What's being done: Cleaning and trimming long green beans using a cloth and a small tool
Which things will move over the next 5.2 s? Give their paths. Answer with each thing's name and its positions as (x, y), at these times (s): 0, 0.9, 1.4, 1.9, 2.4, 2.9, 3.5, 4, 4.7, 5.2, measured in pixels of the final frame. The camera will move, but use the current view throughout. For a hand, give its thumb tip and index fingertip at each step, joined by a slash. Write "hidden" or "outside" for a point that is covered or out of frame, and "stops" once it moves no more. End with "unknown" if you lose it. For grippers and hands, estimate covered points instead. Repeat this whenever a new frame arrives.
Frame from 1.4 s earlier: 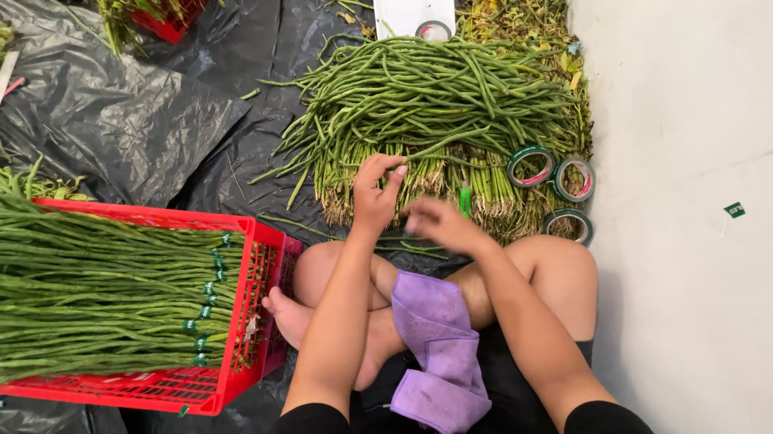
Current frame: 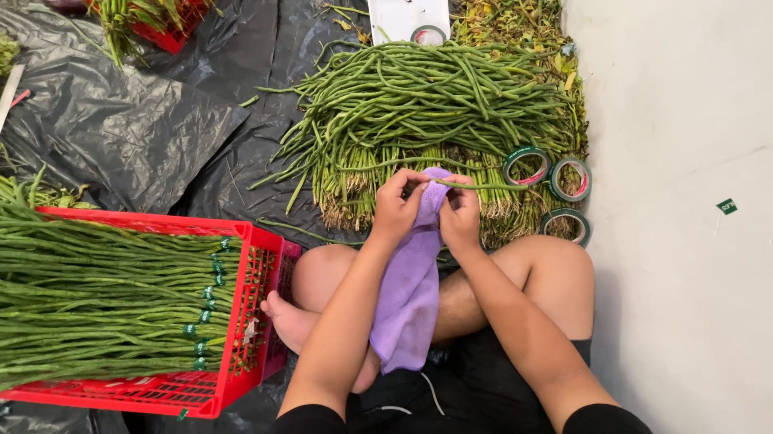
purple cloth: (411, 275) (413, 272) (415, 269) (418, 265) (414, 268) (404, 312) (382, 328) (344, 305) (394, 212) (401, 197)
single long green bean: (478, 186) (480, 158) (473, 150) (481, 165) (464, 155) (481, 198) (428, 195) (387, 192) (406, 158) (420, 133)
left hand: (426, 186)/(430, 180) (430, 193)/(434, 190) (431, 194)/(438, 191) (423, 191)/(433, 191) (420, 197)/(427, 196) (410, 225)/(416, 221) (361, 236)/(377, 236) (321, 229)/(332, 227) (383, 195)/(383, 193) (406, 196)/(401, 189)
right hand: (438, 191)/(442, 183) (453, 185)/(459, 171) (452, 180)/(454, 170) (473, 171)/(488, 150) (459, 176)/(446, 174) (506, 176)/(492, 178) (373, 323)/(372, 302) (355, 263)/(354, 262) (416, 189)/(406, 188) (412, 177)/(415, 164)

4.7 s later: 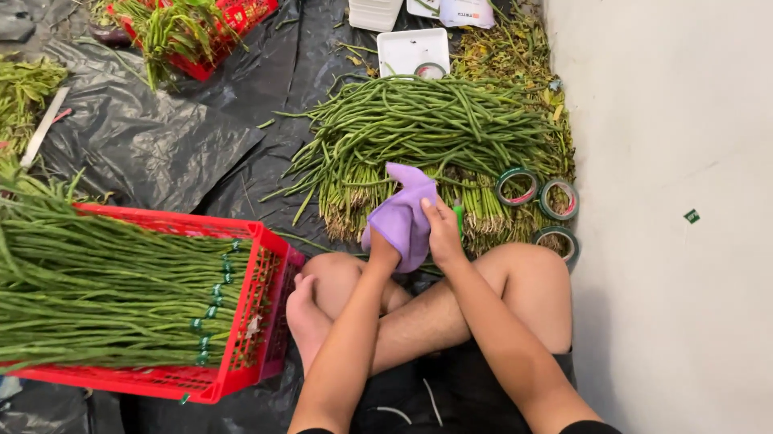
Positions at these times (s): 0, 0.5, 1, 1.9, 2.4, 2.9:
purple cloth: (403, 217) (411, 205) (413, 207) (433, 211) (452, 201) (455, 190)
single long green bean: (416, 173) (429, 153) (430, 163) (480, 185) (509, 192) (481, 192)
left hand: (393, 207)/(394, 206) (415, 208)/(411, 202) (433, 216)/(428, 203) (424, 217)/(426, 214) (412, 205)/(416, 206) (437, 211)/(441, 205)
right hand: (424, 198)/(415, 198) (421, 190)/(424, 180) (429, 189)/(424, 188) (474, 189)/(468, 182) (506, 188)/(495, 177) (465, 195)/(472, 173)

